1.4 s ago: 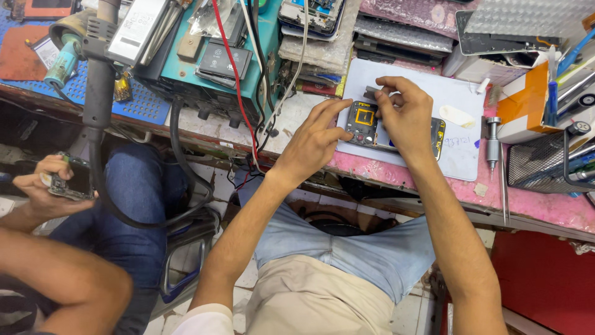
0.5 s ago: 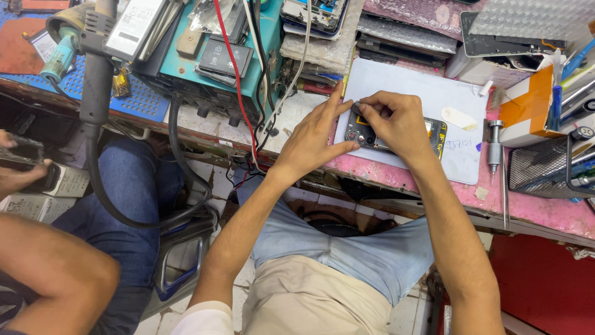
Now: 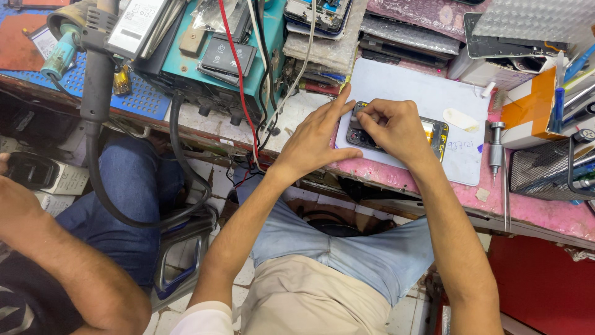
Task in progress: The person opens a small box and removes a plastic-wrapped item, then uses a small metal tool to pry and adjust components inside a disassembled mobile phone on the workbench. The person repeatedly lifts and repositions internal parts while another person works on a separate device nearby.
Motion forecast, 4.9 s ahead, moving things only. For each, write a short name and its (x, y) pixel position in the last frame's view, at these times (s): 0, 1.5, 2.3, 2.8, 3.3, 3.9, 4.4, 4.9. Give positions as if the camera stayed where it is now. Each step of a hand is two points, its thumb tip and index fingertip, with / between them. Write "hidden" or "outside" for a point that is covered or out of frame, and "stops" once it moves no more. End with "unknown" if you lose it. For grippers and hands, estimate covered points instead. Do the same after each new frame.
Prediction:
disassembled black smartphone: (397, 133) (396, 133) (397, 135) (412, 129) (402, 112) (394, 119) stops
small flat metal pry blade: (358, 112) (432, 135) (439, 161) (453, 144) (441, 128) (424, 129) (386, 62) (384, 66)
left hand: (360, 156)/(345, 82) (360, 155)/(361, 82) (397, 183)/(365, 132) (395, 165)/(382, 139) (386, 145)/(382, 122) (383, 167)/(371, 129) (372, 165)/(372, 112) (374, 164)/(374, 112)
right hand: (360, 118)/(360, 116) (436, 140)/(437, 127) (436, 161)/(431, 160) (455, 144)/(453, 141) (438, 134)/(437, 130) (426, 134)/(425, 128) (391, 69)/(390, 58) (389, 69)/(386, 61)

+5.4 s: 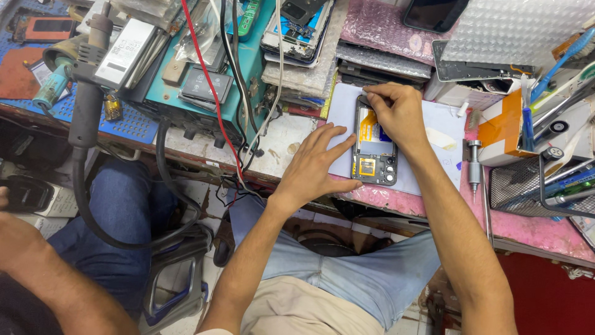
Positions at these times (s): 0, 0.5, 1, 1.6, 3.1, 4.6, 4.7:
left hand: (356, 186)/(353, 137) (356, 186)/(352, 137) (355, 185)/(353, 136) (355, 184)/(353, 137) (355, 93)/(347, 97) (362, 187)/(343, 104) (359, 185)/(341, 104)

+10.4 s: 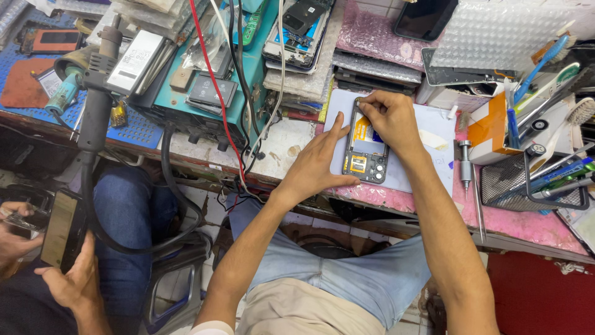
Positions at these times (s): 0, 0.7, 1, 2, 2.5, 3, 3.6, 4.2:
small flat metal pry blade: (359, 103) (359, 104) (360, 103) (360, 107) (357, 111) (358, 108) (355, 113) (355, 120)
right hand: (363, 106)/(363, 103) (363, 107)/(363, 103) (363, 107)/(363, 103) (363, 106)/(364, 103) (361, 110)/(361, 106) (362, 114)/(362, 108) (359, 115)/(360, 109) (358, 123)/(358, 116)

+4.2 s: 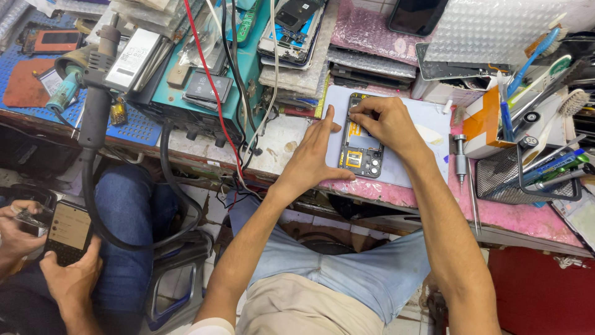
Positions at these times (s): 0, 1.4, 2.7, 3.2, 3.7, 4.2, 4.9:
small flat metal pry blade: (351, 114) (348, 124) (354, 99) (351, 110) (350, 115) (350, 118) (347, 128)
right hand: (354, 117)/(353, 110) (352, 126)/(351, 120) (357, 100)/(359, 96) (355, 113)/(355, 107) (354, 116)/(355, 109) (353, 121)/(354, 115) (352, 130)/(350, 126)

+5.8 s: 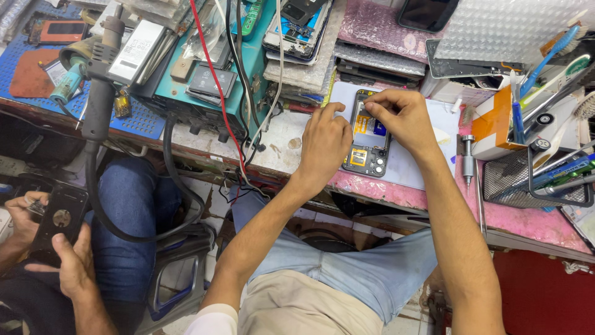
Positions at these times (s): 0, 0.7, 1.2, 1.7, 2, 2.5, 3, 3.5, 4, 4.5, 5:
small flat metal pry blade: (364, 105) (358, 121) (359, 124) (357, 128) (351, 133) (350, 135) (351, 125) (351, 129) (350, 140) stops
left hand: (347, 129)/(346, 130) (334, 148)/(333, 146) (324, 142)/(331, 146) (327, 151)/(322, 116) (352, 182)/(345, 105) (352, 179)/(341, 100) (352, 179)/(340, 101) (353, 178)/(339, 99) stops
right hand: (369, 107)/(367, 103) (366, 128)/(360, 121) (362, 130)/(363, 130) (359, 133)/(356, 127) (354, 131)/(359, 128) (352, 136)/(355, 135) (355, 129)/(358, 127) (353, 131)/(357, 128) (352, 137)/(355, 136) (352, 142)/(356, 141) (350, 137)/(353, 137)

